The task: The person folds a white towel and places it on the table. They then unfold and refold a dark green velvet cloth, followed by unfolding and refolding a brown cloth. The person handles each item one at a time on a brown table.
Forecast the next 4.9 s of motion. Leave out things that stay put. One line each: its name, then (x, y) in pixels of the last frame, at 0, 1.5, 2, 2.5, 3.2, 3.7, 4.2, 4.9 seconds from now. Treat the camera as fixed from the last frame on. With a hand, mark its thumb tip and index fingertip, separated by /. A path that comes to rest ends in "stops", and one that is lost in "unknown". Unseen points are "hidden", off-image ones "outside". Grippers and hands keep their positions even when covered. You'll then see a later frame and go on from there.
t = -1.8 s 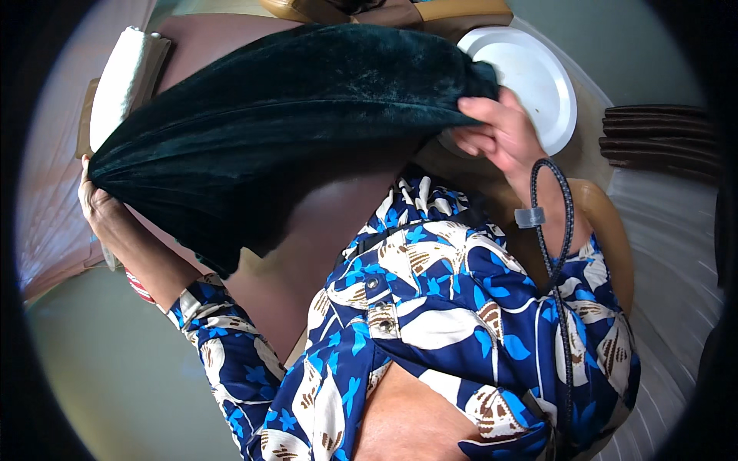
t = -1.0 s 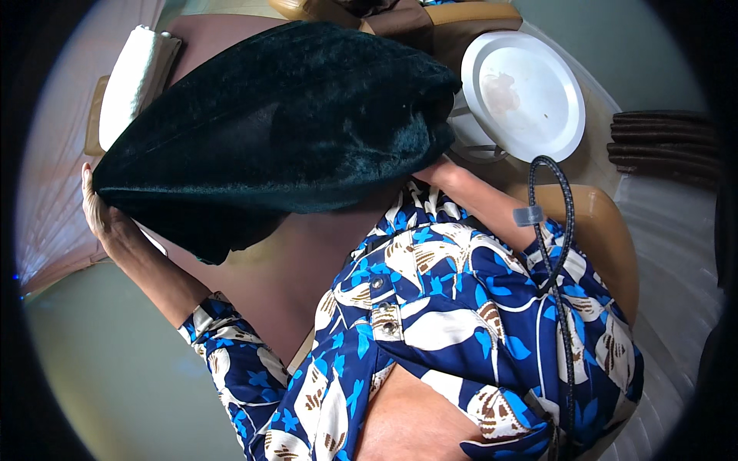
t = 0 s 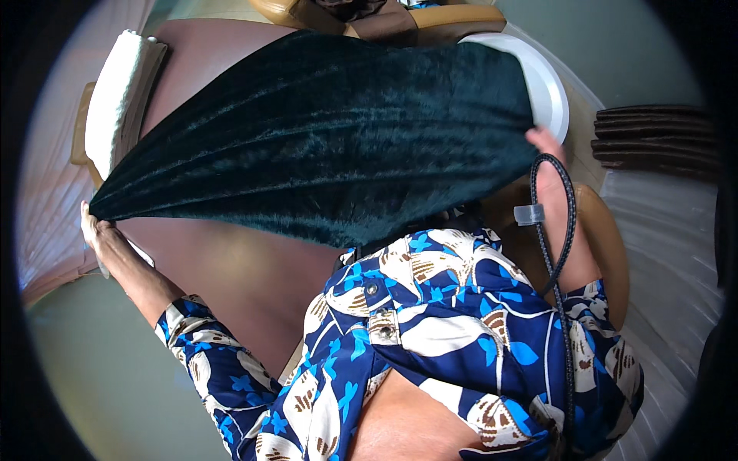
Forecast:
dark green velvet cloth: (334, 141) (380, 136) (343, 215) (346, 425) (286, 115) (312, 130) (324, 130) (322, 129)
left hand: (86, 199)/(87, 195) (274, 207)/(268, 176) (137, 319)/(134, 296) (160, 432)/(161, 437) (188, 184)/(177, 183) (246, 182)/(229, 186) (222, 196)/(227, 186) (224, 196)/(234, 184)
right hand: (526, 134)/(521, 127) (584, 63)/(577, 52) (647, 82)/(644, 76) (672, 58)/(665, 71) (373, 74)/(374, 42) (408, 74)/(412, 48) (413, 66)/(413, 49) (414, 153)/(406, 137)

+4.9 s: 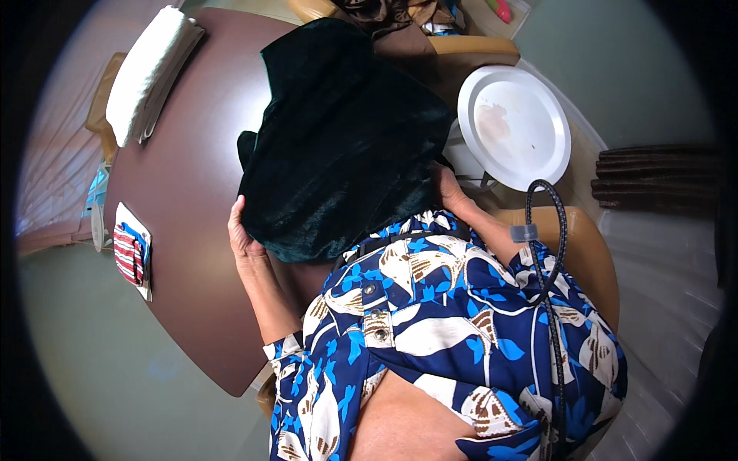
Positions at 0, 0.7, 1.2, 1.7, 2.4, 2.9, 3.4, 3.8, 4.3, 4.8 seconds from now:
dark green velvet cloth: (340, 148) (333, 153) (334, 147) (326, 161) (307, 157) (346, 195) (344, 187) (337, 188) (263, 138) (320, 150)
left hand: (241, 198)/(253, 188) (220, 173)/(223, 166) (196, 157)/(201, 153) (212, 204)/(219, 205) (187, 216)/(193, 205) (230, 306)/(234, 315) (273, 253)/(261, 250) (262, 219)/(262, 224) (154, 215)/(156, 215) (292, 173)/(272, 156)
right hand: (423, 178)/(417, 163) (443, 191)/(437, 183) (475, 125)/(455, 113) (430, 170)/(417, 158) (389, 108)/(385, 108) (360, 134)/(349, 118) (362, 85)/(357, 81) (360, 50)/(352, 46) (195, 12)/(185, 16) (275, 96)/(262, 90)

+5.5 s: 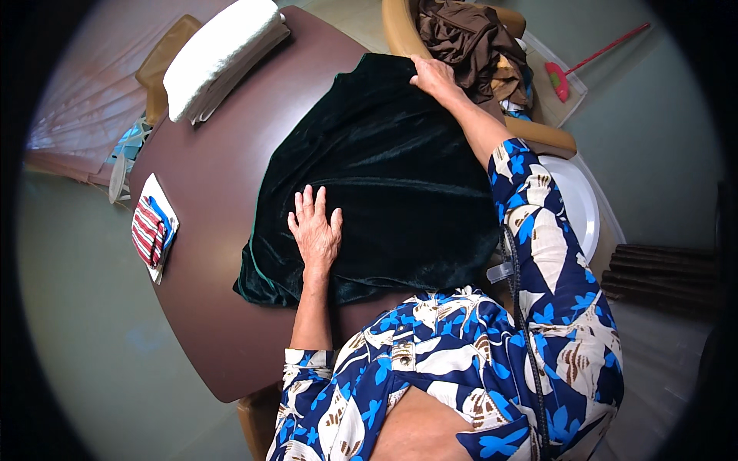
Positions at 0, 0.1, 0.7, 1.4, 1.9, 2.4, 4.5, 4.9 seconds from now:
dark green velvet cloth: (375, 184) (377, 187) (383, 189) (400, 175) (376, 180) (364, 168) hidden (350, 160)
left hand: (337, 211)/(322, 189) (338, 212)/(323, 189) (341, 211)/(325, 190) (339, 191)/(317, 171) (336, 192)/(311, 171) (327, 177)/(304, 160) unknown
right hand: (414, 80)/(417, 60) (416, 75)/(415, 63) (405, 95)/(418, 77) outside (346, 71)/(339, 41) (388, 181)/(377, 151) (393, 156)/(389, 137) (390, 156)/(387, 137)

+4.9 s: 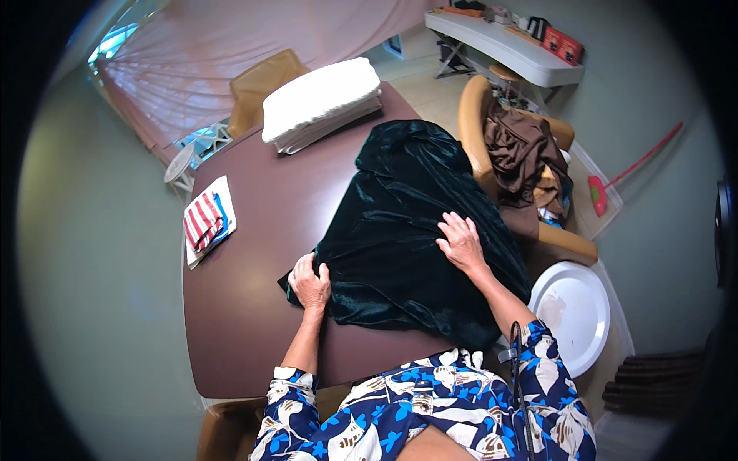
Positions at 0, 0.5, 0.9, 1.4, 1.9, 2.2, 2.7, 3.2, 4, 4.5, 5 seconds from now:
dark green velvet cloth: (406, 236) (409, 238) (409, 235) (407, 244) (409, 265) (407, 276) (415, 263) (432, 249) (447, 252) (443, 278) (418, 271)
left hand: (323, 265)/(311, 255) (316, 262)/(305, 251) (312, 262)/(302, 251) (310, 259)/(301, 249) (316, 252)/(307, 242) (291, 296)/(293, 294) (363, 279)/(381, 296) (381, 247)/(391, 249) (347, 244)/(353, 232) (328, 309)/(330, 305) (321, 323)/(318, 337)
right hand: (440, 242)/(442, 224) (435, 238)/(439, 224) (432, 236)/(436, 228) (429, 235)/(433, 228) (463, 332)/(465, 312) (463, 342)/(465, 314) (469, 325)/(463, 314) (416, 350)/(407, 330) (545, 284)/(535, 273) (534, 328)/(524, 328) (511, 256)/(514, 248)

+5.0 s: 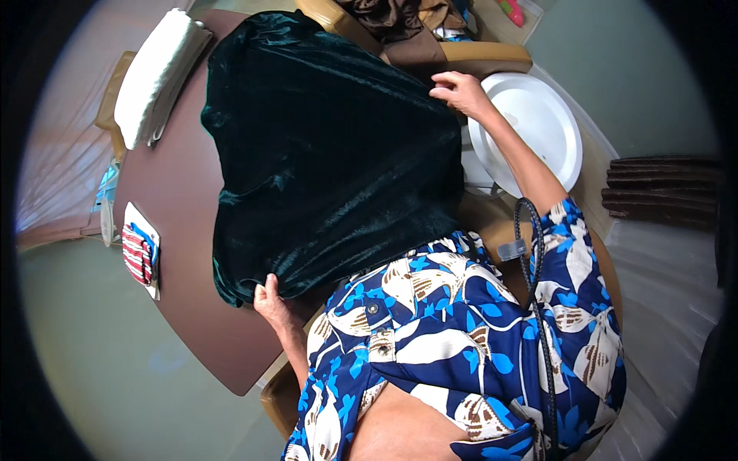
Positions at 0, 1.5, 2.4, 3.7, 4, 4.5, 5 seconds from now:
dark green velvet cloth: (329, 161) (332, 149) (341, 152) (322, 187) (332, 191) (341, 173) (337, 149)
left hand: (269, 274)/(275, 289) (271, 254)/(281, 237) (281, 285)/(279, 266) (229, 333)/(228, 299) (229, 349)/(229, 338) (245, 180)/(250, 180) (227, 103)/(215, 104)
right hand: (432, 91)/(434, 80) (458, 113)/(468, 126) (355, 38)/(362, 25) (330, 79)/(327, 58) (330, 80)/(326, 60) (331, 84)/(325, 61) (322, 81)/(316, 55)

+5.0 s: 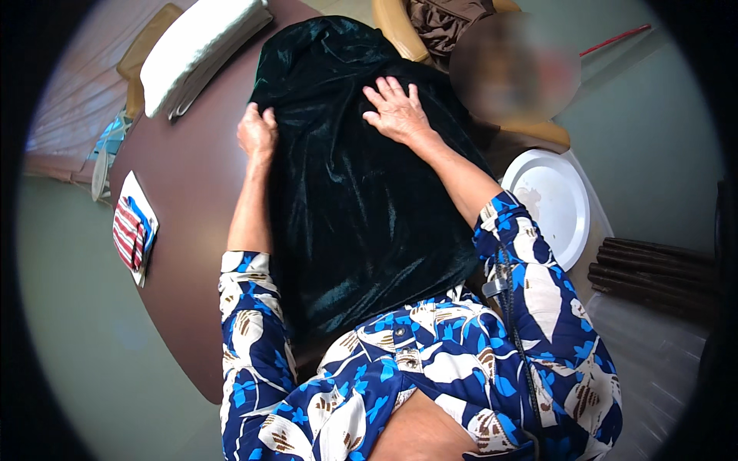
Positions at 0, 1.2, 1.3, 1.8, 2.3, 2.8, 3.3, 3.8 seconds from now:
dark green velvet cloth: (363, 184) (341, 192) (342, 193) (333, 189) (340, 194) (347, 194) (341, 210) (344, 210)
left hand: (269, 108)/(255, 105) (306, 153)/(291, 129) (299, 153)/(286, 131) (250, 280)/(224, 262) (184, 266)/(194, 254) (205, 276)/(201, 274) (260, 258)/(238, 241) (252, 263)/(230, 247)
right hand: (368, 116)/(369, 88) (406, 194)/(393, 167) (401, 182)/(388, 156) unknown

